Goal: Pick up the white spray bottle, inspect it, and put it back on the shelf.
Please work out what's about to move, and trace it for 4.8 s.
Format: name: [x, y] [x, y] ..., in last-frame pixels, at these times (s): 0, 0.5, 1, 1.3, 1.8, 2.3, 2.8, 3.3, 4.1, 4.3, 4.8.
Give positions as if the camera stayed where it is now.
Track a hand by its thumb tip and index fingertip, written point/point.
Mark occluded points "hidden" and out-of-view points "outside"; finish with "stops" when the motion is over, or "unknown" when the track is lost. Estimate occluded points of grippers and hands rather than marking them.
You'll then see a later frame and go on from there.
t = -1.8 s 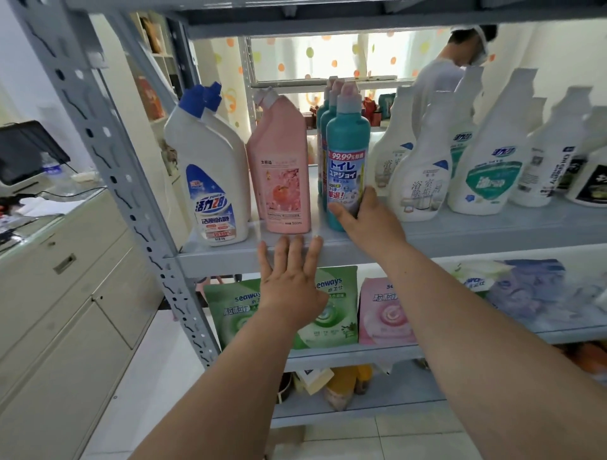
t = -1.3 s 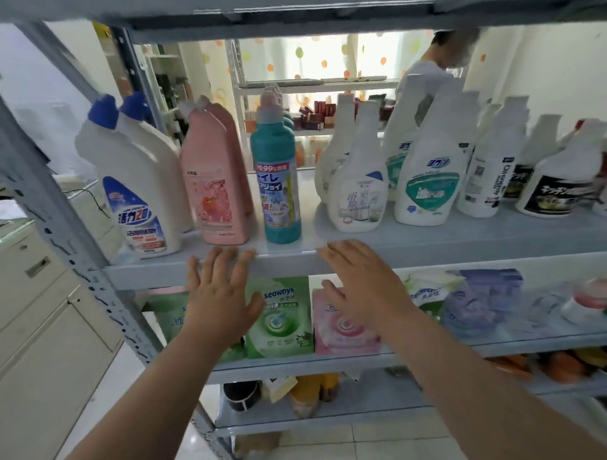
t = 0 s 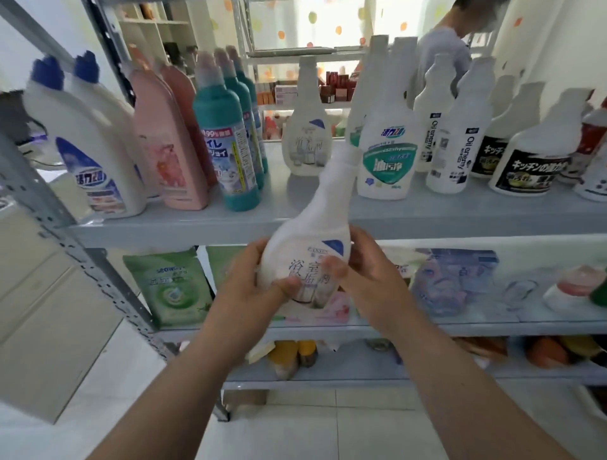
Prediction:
white bathroom cleaner bottle with blue corner label: [310, 242] [263, 444] outside outside outside outside outside [327, 456] [334, 215] [356, 175] [360, 161]
left hand: [300, 275]/[285, 241] outside/[258, 413] outside outside outside outside outside outside/[313, 418] [291, 228]/[291, 191] [304, 168]/[290, 135] [319, 151]/[287, 136]
right hand: [319, 254]/[323, 229] [268, 393]/[252, 386] outside/[288, 454] outside/[371, 456] outside outside [490, 445]/[488, 456] [367, 332]/[379, 360] [330, 215]/[351, 187] [355, 174]/[375, 149] [358, 162]/[375, 134]

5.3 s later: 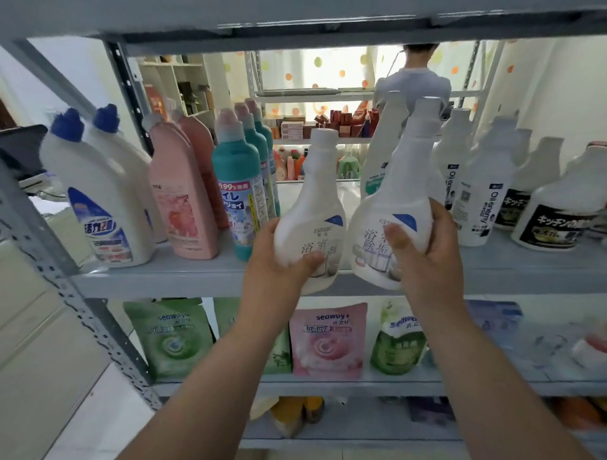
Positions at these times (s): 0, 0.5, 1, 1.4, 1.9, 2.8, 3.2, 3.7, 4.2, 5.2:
white bathroom cleaner bottle with blue corner label: [393, 220] [340, 216] [319, 194] [316, 180] [312, 189] stops
white bathroom cleaner bottle with blue corner label: [310, 228] [275, 320] [283, 314] [286, 313] [275, 342] outside outside outside outside outside
left hand: [321, 252]/[292, 220] [278, 349]/[255, 307] [288, 338]/[270, 305] [292, 332]/[273, 304] [259, 369]/[262, 329] outside/[301, 428] outside outside outside outside
right hand: [390, 222]/[418, 196] [333, 219]/[357, 195] [320, 198]/[333, 167] [321, 182]/[333, 156] [288, 302]/[281, 288] outside outside outside outside outside

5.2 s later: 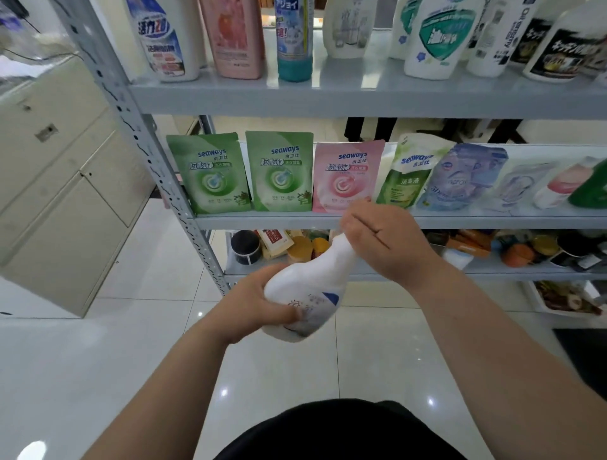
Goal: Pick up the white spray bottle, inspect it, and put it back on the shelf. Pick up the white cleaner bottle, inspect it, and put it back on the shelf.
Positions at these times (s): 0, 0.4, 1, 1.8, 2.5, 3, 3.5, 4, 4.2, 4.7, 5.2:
white bathroom cleaner bottle with blue corner label: [309, 291] [313, 273] [330, 188] [371, 9] [355, 18] [353, 24] stops
white spray bottle with green shield label: [442, 33] [442, 33] [442, 33] [442, 33] [442, 33] [442, 33] [442, 33] [452, 20] [470, 26] [447, 175] [437, 243]
left hand: [304, 315]/[306, 268] [315, 293]/[303, 258] [299, 212]/[310, 181] [328, 143]/[315, 94] [330, 140]/[318, 81] [339, 129]/[318, 87] [443, 62]/[410, 13] [443, 62]/[430, 39] [462, 70]/[443, 44] [439, 198]/[417, 181] [422, 297]/[397, 222]
right hand: [345, 215]/[347, 239] [343, 187]/[344, 212] [340, 185]/[345, 168] [373, 19]/outside [359, 30]/[368, 14] [416, 106]/[412, 92] [463, 115]/[469, 94] [462, 113]/[469, 91] [479, 76]/[469, 72] [483, 150]/[433, 167] [446, 225]/[454, 216]

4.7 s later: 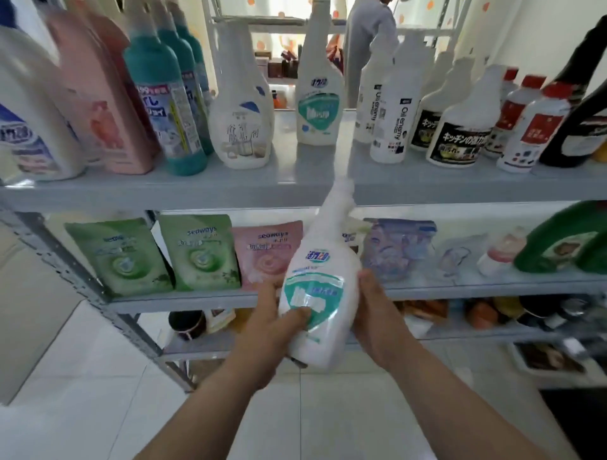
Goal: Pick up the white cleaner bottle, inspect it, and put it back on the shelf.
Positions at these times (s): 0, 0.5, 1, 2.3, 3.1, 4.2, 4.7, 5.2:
white spray bottle with green shield label: [321, 289] [305, 380] [284, 376] [385, 356] [333, 359] [259, 313] [366, 151] [362, 118]
left hand: [311, 319]/[301, 288] [301, 444]/[280, 336] [263, 414]/[267, 368] [355, 345]/[381, 367] [325, 404]/[310, 347] [232, 346]/[246, 300] [314, 142]/[312, 118] [325, 108]/[292, 95]
right hand: [349, 266]/[325, 266] [308, 361]/[320, 348] [300, 330]/[312, 307] [400, 325]/[382, 307] [377, 291]/[383, 312] [247, 334]/[268, 292] [362, 162]/[391, 128] [351, 136]/[389, 99]

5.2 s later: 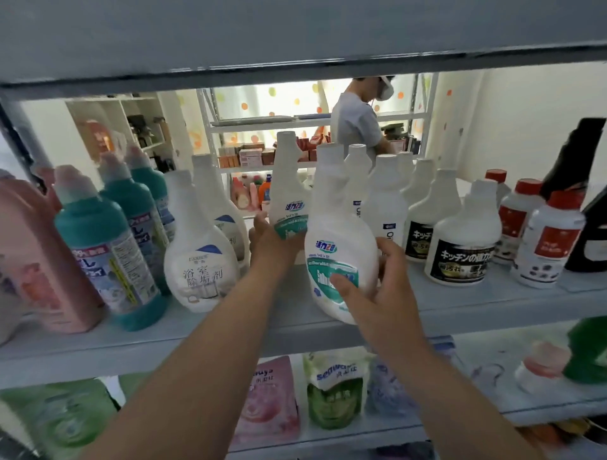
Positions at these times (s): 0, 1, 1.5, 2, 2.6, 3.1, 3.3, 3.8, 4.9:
white spray bottle with green shield label: [340, 254] [331, 246] [293, 227] stops
white spray bottle with green shield label: [290, 209] [249, 349] [271, 375] [270, 368] outside outside outside outside outside
left hand: [303, 225]/[268, 211] [262, 381]/[238, 339] [277, 409]/[259, 372] [277, 397]/[261, 364] outside outside outside outside outside
right hand: [330, 276]/[368, 241] [327, 276]/[349, 217] [321, 252]/[275, 203] [317, 249]/[281, 218] outside outside outside outside outside

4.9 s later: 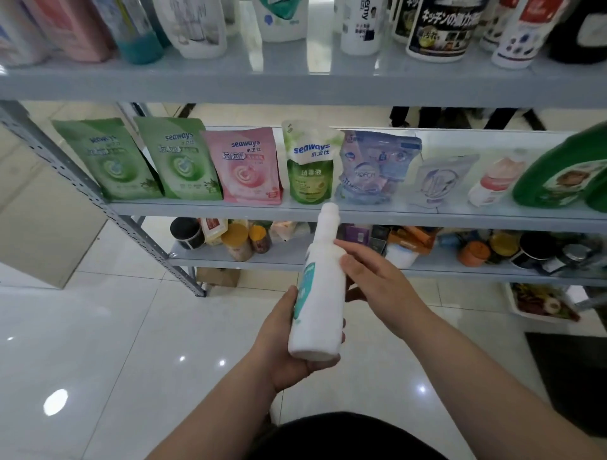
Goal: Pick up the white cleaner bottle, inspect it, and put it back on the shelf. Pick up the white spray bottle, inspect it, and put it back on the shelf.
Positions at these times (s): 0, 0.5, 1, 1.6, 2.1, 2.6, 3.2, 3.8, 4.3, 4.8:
white spray bottle with green shield label: [319, 294] [259, 272] [199, 285] [178, 217] [236, 61] outside outside stops
white Oil enemy bottle: [362, 23] [362, 23] [362, 23] [362, 23] [362, 23] [362, 23] [362, 23] [362, 23] [362, 23] outside
left hand: [300, 282]/[335, 303] [267, 297]/[249, 258] [207, 313]/[220, 262] [173, 223]/[191, 207] [194, 55]/[222, 66] [251, 115]/[235, 77] [257, 122]/[236, 73] [248, 109]/[234, 76] [377, 20]/outside [376, 28]/[352, 7]
right hand: [338, 253]/[331, 240] [295, 228]/[290, 227] [239, 206]/[253, 220] [176, 225]/[206, 199] [239, 82]/[256, 59] [278, 6]/outside [277, 10]/outside [338, 90]/[334, 75] [396, 107]/[402, 79] [401, 120]/[401, 81]

